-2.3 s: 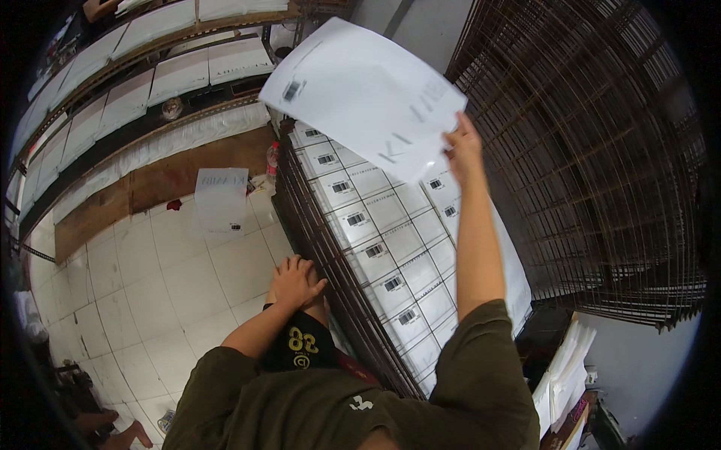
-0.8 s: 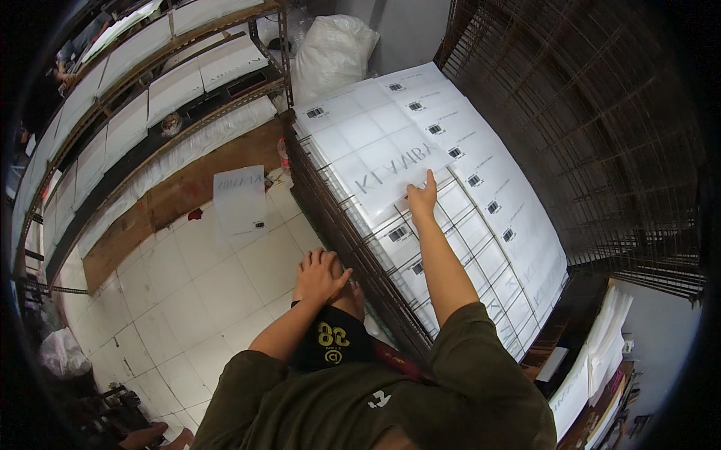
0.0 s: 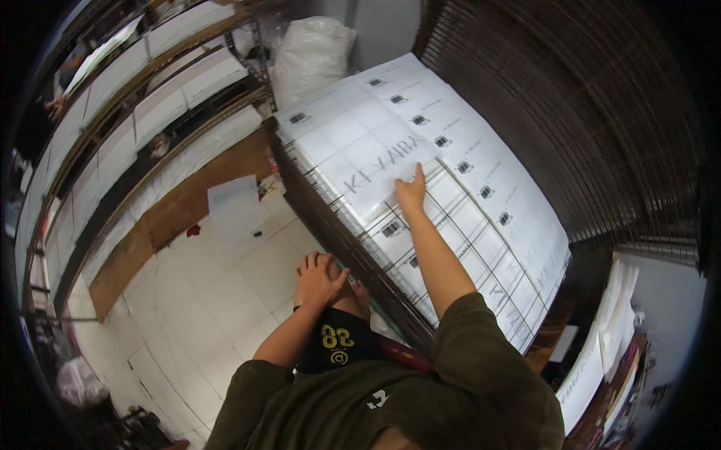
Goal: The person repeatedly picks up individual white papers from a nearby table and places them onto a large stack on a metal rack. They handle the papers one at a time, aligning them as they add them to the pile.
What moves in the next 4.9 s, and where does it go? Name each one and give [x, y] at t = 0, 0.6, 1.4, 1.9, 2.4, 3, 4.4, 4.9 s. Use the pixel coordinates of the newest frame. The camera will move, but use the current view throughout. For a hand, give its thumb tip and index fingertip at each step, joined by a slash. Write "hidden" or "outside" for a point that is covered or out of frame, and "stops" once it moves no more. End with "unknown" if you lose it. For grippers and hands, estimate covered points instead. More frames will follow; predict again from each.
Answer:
white KLAMBY printed sheet: [355, 152] [327, 107] stops
white KLAMBY printed sheet: hidden hidden [598, 363] [628, 292] [474, 176] [378, 144] [381, 173] [383, 165]
left hand: [347, 271]/[330, 257] [341, 272]/[327, 258] [331, 267]/[315, 248] [347, 271]/[327, 253] [346, 270]/[330, 254] [347, 271]/[331, 255] [344, 273]/[329, 257] [324, 265]/[316, 245]
right hand: [396, 181]/[415, 166] [444, 207]/[456, 191] [598, 362]/[596, 370] [667, 252]/[680, 242] [587, 141]/[535, 58] [453, 193]/[471, 166] [421, 215]/[443, 198] [569, 323]/[583, 321]

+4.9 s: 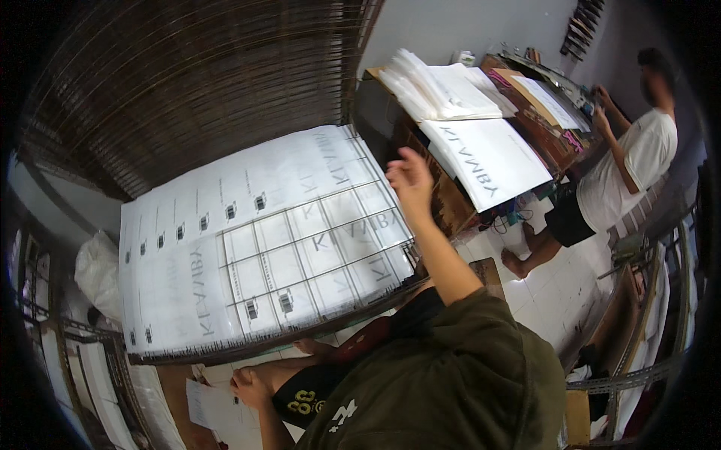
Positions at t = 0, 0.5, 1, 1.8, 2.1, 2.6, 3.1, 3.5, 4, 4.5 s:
white KLAMBY printed sheet: hidden [571, 100] [571, 100] [291, 163] [138, 374] [143, 306] [200, 294] [201, 293] [204, 290] [207, 289]
left hand: [252, 373]/[236, 370] [249, 369]/[231, 369] [250, 369]/[232, 367] [261, 362]/[242, 363] stops
right hand: [390, 172]/[399, 152] [508, 155]/[513, 150] [515, 119]/[524, 140] [297, 62]/[281, 41] [145, 207]/[115, 209] [215, 199]/[190, 171] [258, 268]/[251, 240] [257, 272]/[249, 245] [255, 270]/[249, 240] [259, 273]/[256, 249]

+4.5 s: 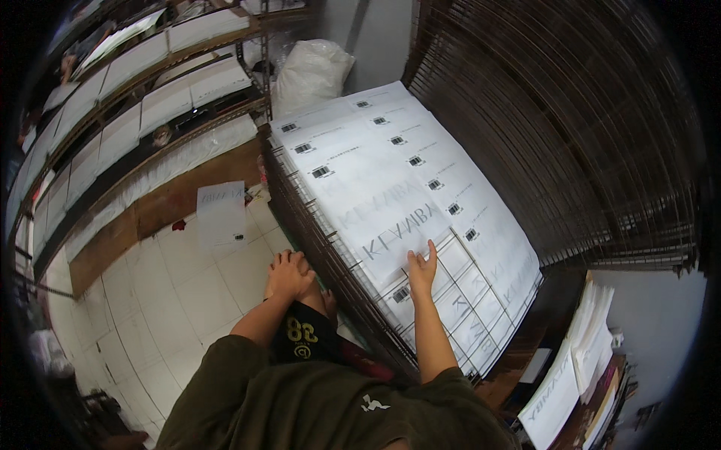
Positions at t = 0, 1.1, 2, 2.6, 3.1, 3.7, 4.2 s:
white KLAMBY printed sheet: [375, 205] [351, 162] stops
white KLAMBY printed sheet: hidden [610, 419] [591, 321] [501, 217] [412, 211] [394, 232] [390, 232]
right hand: [410, 253]/[428, 242] [579, 405]/[563, 417] [622, 303]/[636, 304] [555, 182]/[551, 119] [467, 268]/[487, 244] [431, 281]/[452, 261] [431, 280]/[454, 260]

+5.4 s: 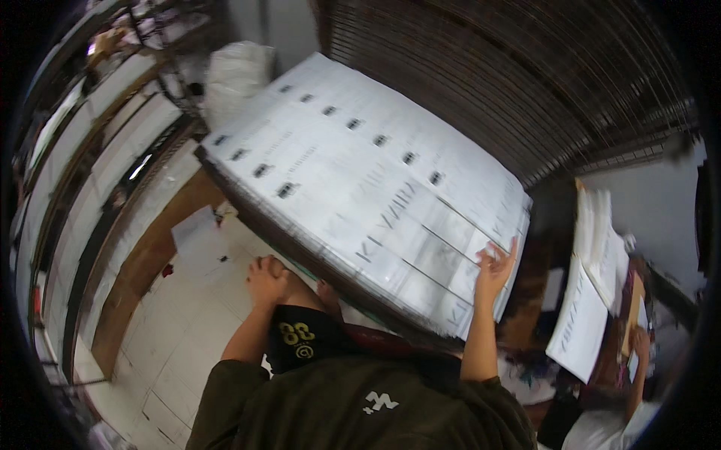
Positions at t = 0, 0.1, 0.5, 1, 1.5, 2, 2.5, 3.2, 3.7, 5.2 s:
white KLAMBY printed sheet: hidden hidden [647, 311] [578, 326] [604, 266] [502, 138] [393, 174] [374, 230] stops
right hand: [486, 251]/[516, 237] [538, 263]/[563, 262] [609, 315]/[592, 331] [560, 298]/[576, 293] [627, 230]/[642, 230] [554, 57]/[537, 8] [500, 234]/[509, 199] [431, 271]/[446, 247] [428, 271]/[439, 249] [429, 268]/[447, 247]

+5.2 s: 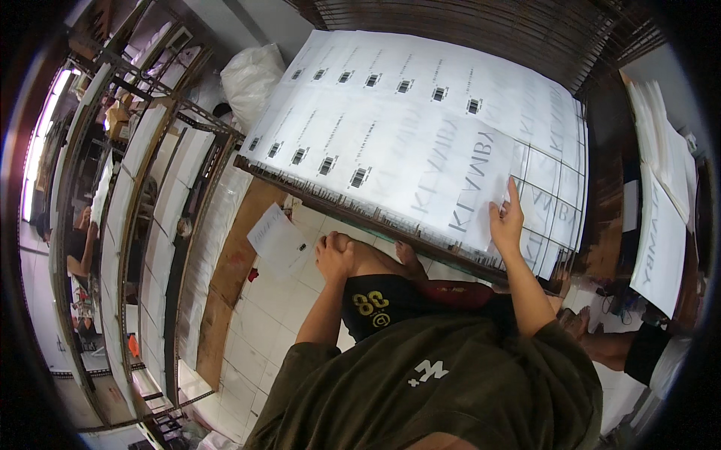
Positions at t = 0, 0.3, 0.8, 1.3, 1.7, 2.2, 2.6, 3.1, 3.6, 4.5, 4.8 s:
right hand: [493, 207]/[507, 180] [519, 220]/[531, 200] [555, 246]/[574, 230] [562, 246]/[577, 233] [564, 245]/[578, 232] [557, 247]/[572, 238] [535, 222]/[546, 210] [500, 197]/[509, 196] [506, 194]/[512, 194] [541, 203]/[551, 201] [566, 235]/[580, 228]

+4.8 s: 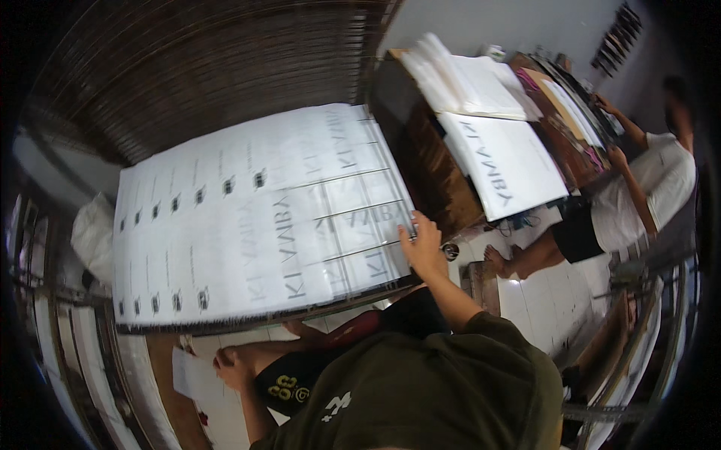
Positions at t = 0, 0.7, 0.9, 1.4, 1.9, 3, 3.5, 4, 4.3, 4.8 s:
white KLAMBY printed sheet: hidden [592, 119] [592, 119] [592, 119] [531, 143] [249, 194] [297, 245] [290, 245] [288, 245] [293, 251]
right hand: [404, 229]/[414, 213] [402, 227]/[409, 218] [433, 197]/[442, 187] [549, 163]/[534, 157] [515, 111]/[532, 108] [362, 159]/[343, 116] [372, 233]/[363, 201] [366, 235]/[356, 203] stops

